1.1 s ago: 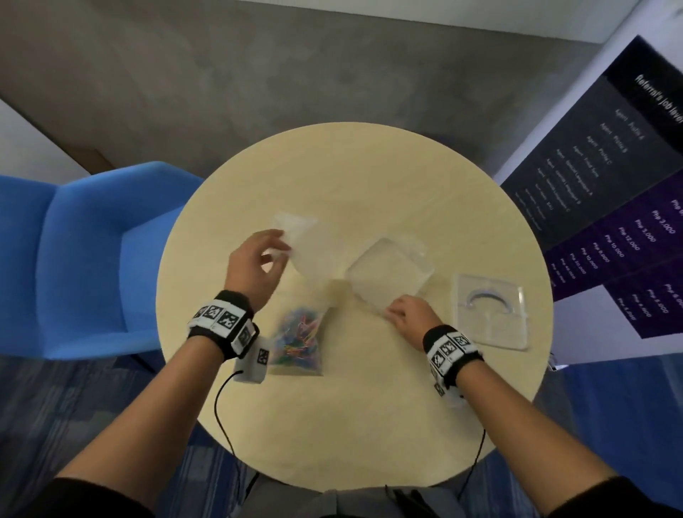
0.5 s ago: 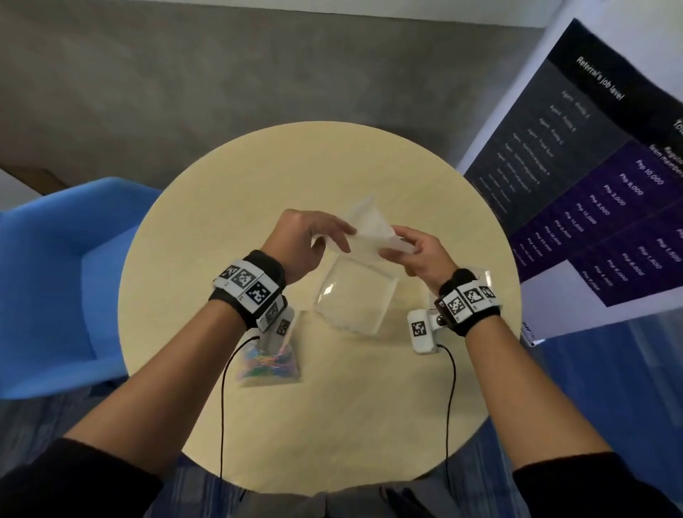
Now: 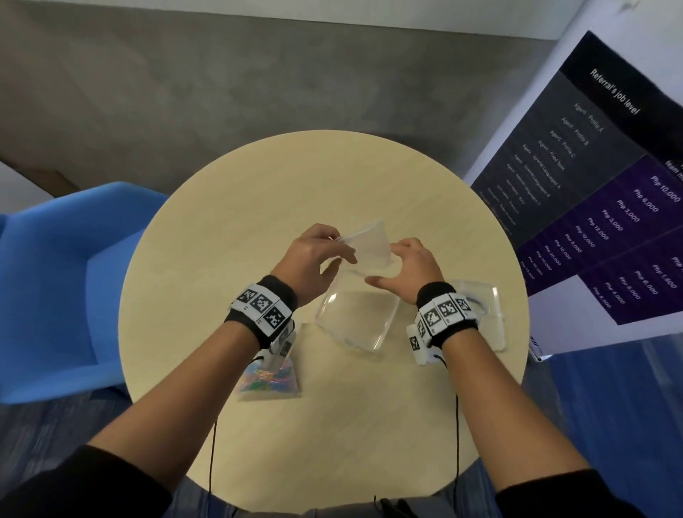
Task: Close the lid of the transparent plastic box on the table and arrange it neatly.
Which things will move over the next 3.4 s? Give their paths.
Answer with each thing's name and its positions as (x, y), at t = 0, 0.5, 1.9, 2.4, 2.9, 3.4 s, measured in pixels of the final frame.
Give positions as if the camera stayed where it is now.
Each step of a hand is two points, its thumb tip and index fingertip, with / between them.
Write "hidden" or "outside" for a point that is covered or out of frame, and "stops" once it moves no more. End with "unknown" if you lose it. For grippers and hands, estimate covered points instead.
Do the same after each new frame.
translucent plastic divider insert: (366, 249) (364, 299) (360, 356) stops
transparent plastic box: (357, 311) (357, 311) (365, 336) (371, 354) (355, 360) (365, 359)
clear lid with gray handle: (476, 314) (476, 314) (471, 334) (399, 323) (363, 337) (364, 333)
left hand: (332, 262)/(352, 260) (338, 307)/(350, 305) (327, 322)/(333, 307) (349, 313)/(351, 309) (346, 331)/(331, 314) (337, 329)/(318, 313)
right hand: (368, 277)/(384, 253) (378, 321)/(373, 315) (433, 357)/(483, 307) (389, 360)/(412, 280) (369, 379)/(359, 302) (397, 312)/(399, 301)

